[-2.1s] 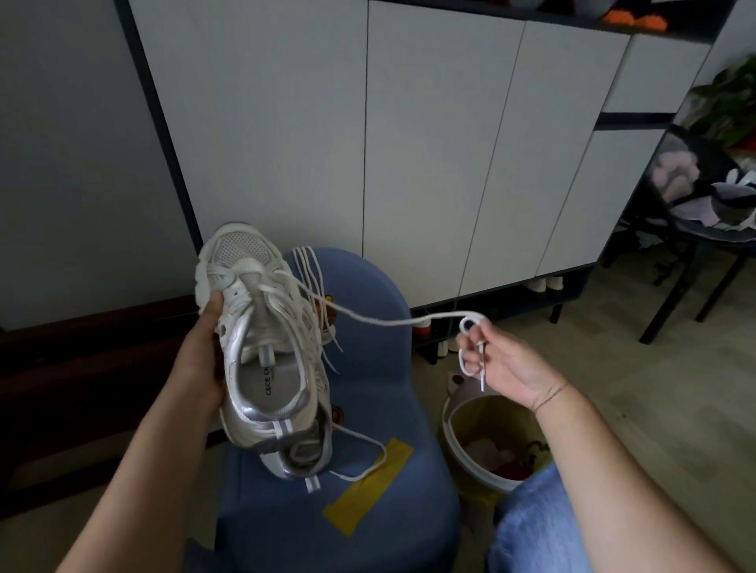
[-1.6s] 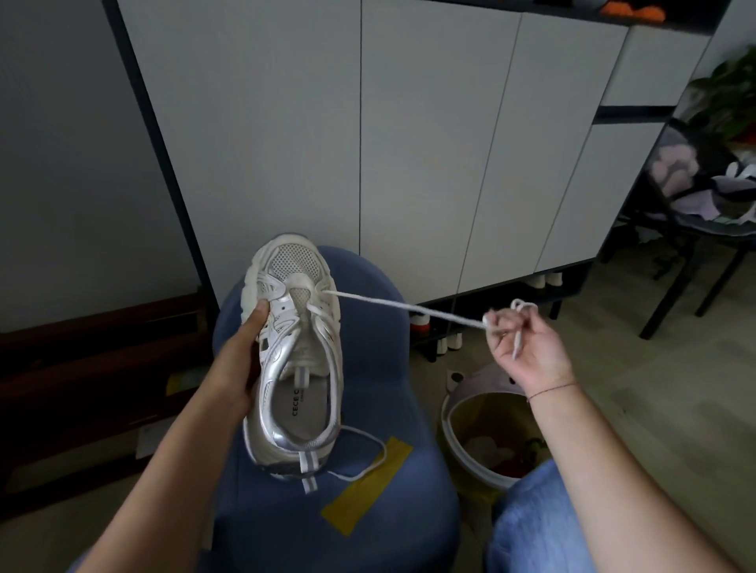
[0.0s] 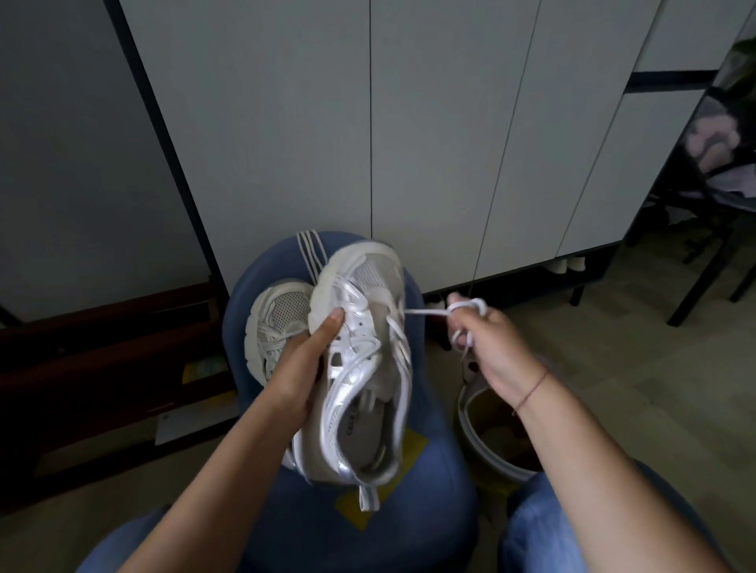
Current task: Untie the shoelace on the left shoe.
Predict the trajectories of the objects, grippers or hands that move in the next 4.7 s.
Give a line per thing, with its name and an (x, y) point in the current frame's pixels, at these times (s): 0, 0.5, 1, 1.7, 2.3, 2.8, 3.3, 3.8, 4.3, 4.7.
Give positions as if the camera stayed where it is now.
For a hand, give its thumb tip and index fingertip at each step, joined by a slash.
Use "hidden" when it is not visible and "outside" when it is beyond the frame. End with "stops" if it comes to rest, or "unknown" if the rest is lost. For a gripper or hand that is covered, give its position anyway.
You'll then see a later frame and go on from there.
white and silver sneaker: (358, 364) (359, 363) (363, 368) (371, 368) (358, 358) (366, 366) (358, 357) (366, 363) (367, 337) (398, 335)
white shoelace: (458, 311) (465, 319) (432, 327) (459, 323) (507, 305) (438, 329) (513, 307) (460, 321) (464, 340) (469, 349)
left hand: (342, 314)/(357, 323) (345, 316)/(365, 327) (348, 318)/(365, 326) (353, 318)/(370, 328) (340, 310)/(362, 319) (350, 315)/(365, 325) (336, 308)/(356, 318) (345, 314)/(365, 323) (342, 300)/(369, 305) (387, 294)/(408, 309)
right hand: (454, 299)/(446, 304) (470, 285)/(476, 306) (402, 330)/(410, 339) (450, 293)/(448, 315) (527, 268)/(521, 289) (401, 325)/(416, 350) (533, 268)/(529, 285) (446, 301)/(439, 307) (441, 312)/(430, 311) (444, 320)/(433, 320)

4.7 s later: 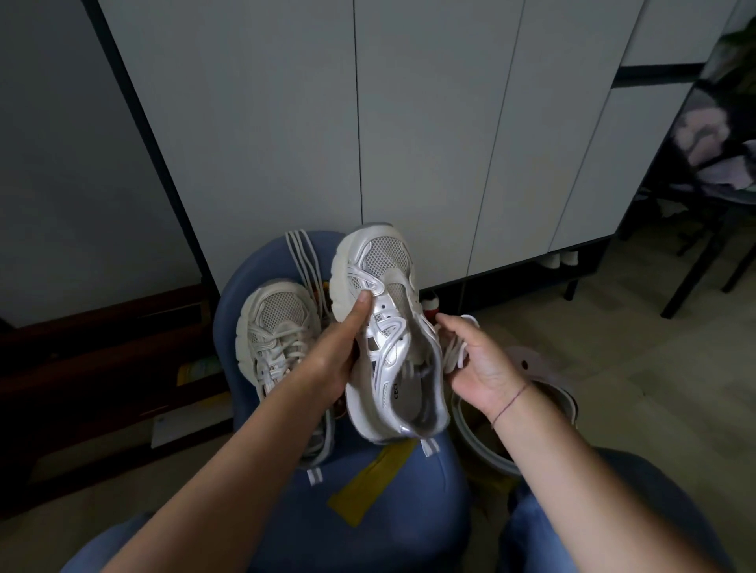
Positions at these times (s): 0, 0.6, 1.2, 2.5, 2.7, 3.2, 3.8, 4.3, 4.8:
white and silver sneaker: (386, 333) (378, 345) (369, 356) (347, 367) stops
white and silver sneaker: (281, 354) (281, 354) (281, 354) (281, 354) (254, 397) (233, 413) (176, 375) (220, 346) (202, 344)
white shoelace: (456, 346) (430, 357) (420, 363) (411, 461) stops
white shoelace: (281, 352) (281, 352) (281, 352) (281, 352) (281, 352) (281, 352) (274, 333) (301, 318) (284, 313)
left hand: (375, 293)/(397, 307) (359, 304)/(363, 332) (362, 324)/(336, 333) (277, 328)/(250, 353) (280, 335)/(270, 358) (278, 345)/(287, 355) (248, 306)/(242, 313) (268, 292)/(259, 289) (247, 285)/(240, 296)
right hand: (433, 318)/(422, 318) (411, 331)/(406, 340) (404, 337)/(393, 343) (421, 427)/(417, 438) (426, 435)/(430, 454) (400, 389)/(387, 394) (308, 355)/(309, 354) (333, 328)/(340, 319) (314, 341)/(323, 331)

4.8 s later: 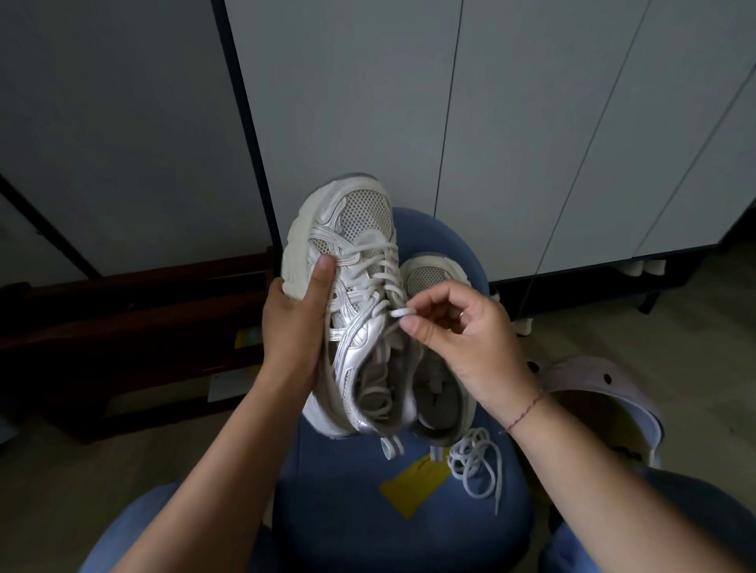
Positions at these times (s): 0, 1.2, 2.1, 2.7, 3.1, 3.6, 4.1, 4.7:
white and silver sneaker: (352, 305) (356, 312) (358, 316) (358, 318) (359, 319) (362, 320) (358, 319) (345, 314)
white shoelace: (380, 287) (398, 306) (407, 300) (410, 301) (414, 305) (411, 304) (406, 303) (389, 306)
left hand: (333, 255)/(318, 266) (339, 254)/(332, 269) (340, 259)/(330, 275) (341, 257)/(331, 274) (343, 263)/(338, 274) (348, 260)/(337, 275) (340, 260)/(330, 276) (333, 250)/(314, 269)
right hand: (399, 322)/(409, 312) (413, 335)/(409, 304) (424, 309)/(419, 308) (456, 281)/(432, 291) (470, 272)/(468, 292) (434, 304)/(431, 311) (431, 316)/(424, 307) (427, 317)/(440, 353)

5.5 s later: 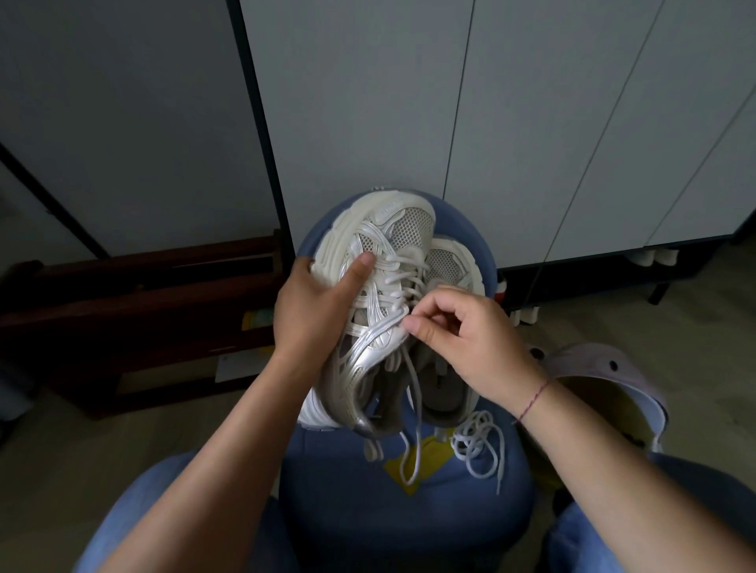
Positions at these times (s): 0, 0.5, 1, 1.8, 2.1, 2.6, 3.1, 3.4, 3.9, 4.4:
white shoelace: (404, 310) (402, 315) (413, 312) (409, 311) (421, 302) (411, 309) (405, 309) (420, 304) (412, 309) (413, 296)
left hand: (370, 252)/(335, 258) (373, 254)/(327, 259) (367, 251)/(331, 252) (373, 252)/(336, 253) (356, 245)/(331, 245) (369, 247)/(330, 248) (368, 250)/(337, 251) (360, 245)/(331, 242) (369, 250)/(340, 252) (360, 246)/(335, 238)
right hand: (402, 317)/(414, 329) (389, 323)/(423, 336) (432, 292)/(434, 311) (398, 309)/(417, 325) (475, 256)/(476, 282) (425, 287)/(438, 307) (403, 308)/(419, 323) (467, 262)/(472, 287) (402, 309)/(424, 323) (420, 299)/(425, 306)

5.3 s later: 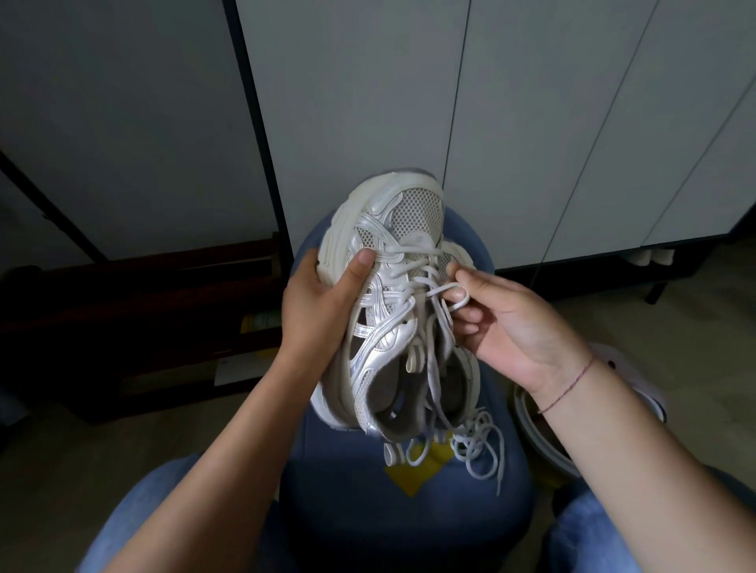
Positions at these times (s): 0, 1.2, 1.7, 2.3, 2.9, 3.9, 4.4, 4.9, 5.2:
white and silver sneaker: (384, 305) (368, 301) (377, 303) (374, 302) (372, 303) (370, 299) (363, 295) (366, 307) (376, 325)
white shoelace: (430, 293) (412, 277) (427, 280) (427, 273) (422, 278) (422, 281) (408, 280) (403, 294) (405, 307)
left hand: (371, 252)/(352, 245) (349, 243)/(334, 252) (362, 247)/(348, 254) (354, 246)/(344, 252) (351, 244)/(338, 252) (353, 240)/(333, 248) (343, 240)/(329, 248) (363, 253)/(340, 251) (383, 267)/(356, 258)
right hand: (455, 277)/(443, 269) (435, 291)/(422, 280) (491, 255)/(486, 269) (488, 252)/(483, 267) (454, 273)/(448, 282) (502, 252)/(486, 257) (469, 270)/(455, 284) (415, 308)/(413, 301) (409, 321)/(402, 309)

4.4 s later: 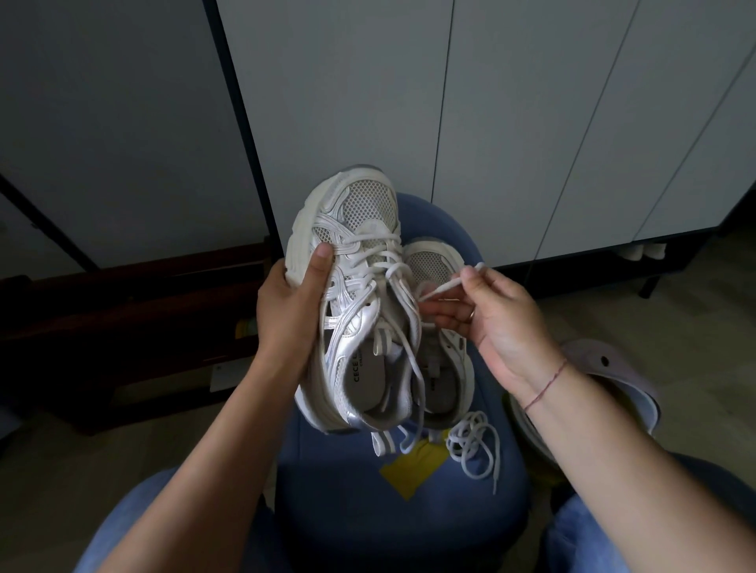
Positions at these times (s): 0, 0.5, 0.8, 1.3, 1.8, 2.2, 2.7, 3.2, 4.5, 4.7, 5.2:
white and silver sneaker: (353, 298) (356, 310) (367, 327) (369, 338) (371, 324) (370, 331) (369, 331) (367, 323) (358, 316) (364, 321) (360, 315)
white shoelace: (397, 281) (392, 296) (394, 309) (397, 320) (408, 308) (401, 316) (402, 325) (410, 312) (413, 301) (396, 310) (412, 299)
left hand: (330, 243)/(318, 251) (352, 256)/(329, 254) (372, 269)/(345, 261) (381, 273)/(350, 279) (374, 265)/(346, 260) (379, 272)/(347, 271) (384, 275)/(345, 269) (369, 265)/(339, 258) (356, 260)/(330, 255) (367, 264)/(337, 259) (357, 258)/(332, 255)
right hand: (458, 270)/(444, 285) (404, 310)/(402, 303) (399, 323)/(391, 312) (394, 329)/(401, 329) (415, 300)/(415, 305) (387, 321)/(404, 327) (384, 322)/(407, 324) (438, 280)/(442, 294) (468, 261)/(469, 271) (396, 312)/(402, 310) (473, 252)/(473, 274)

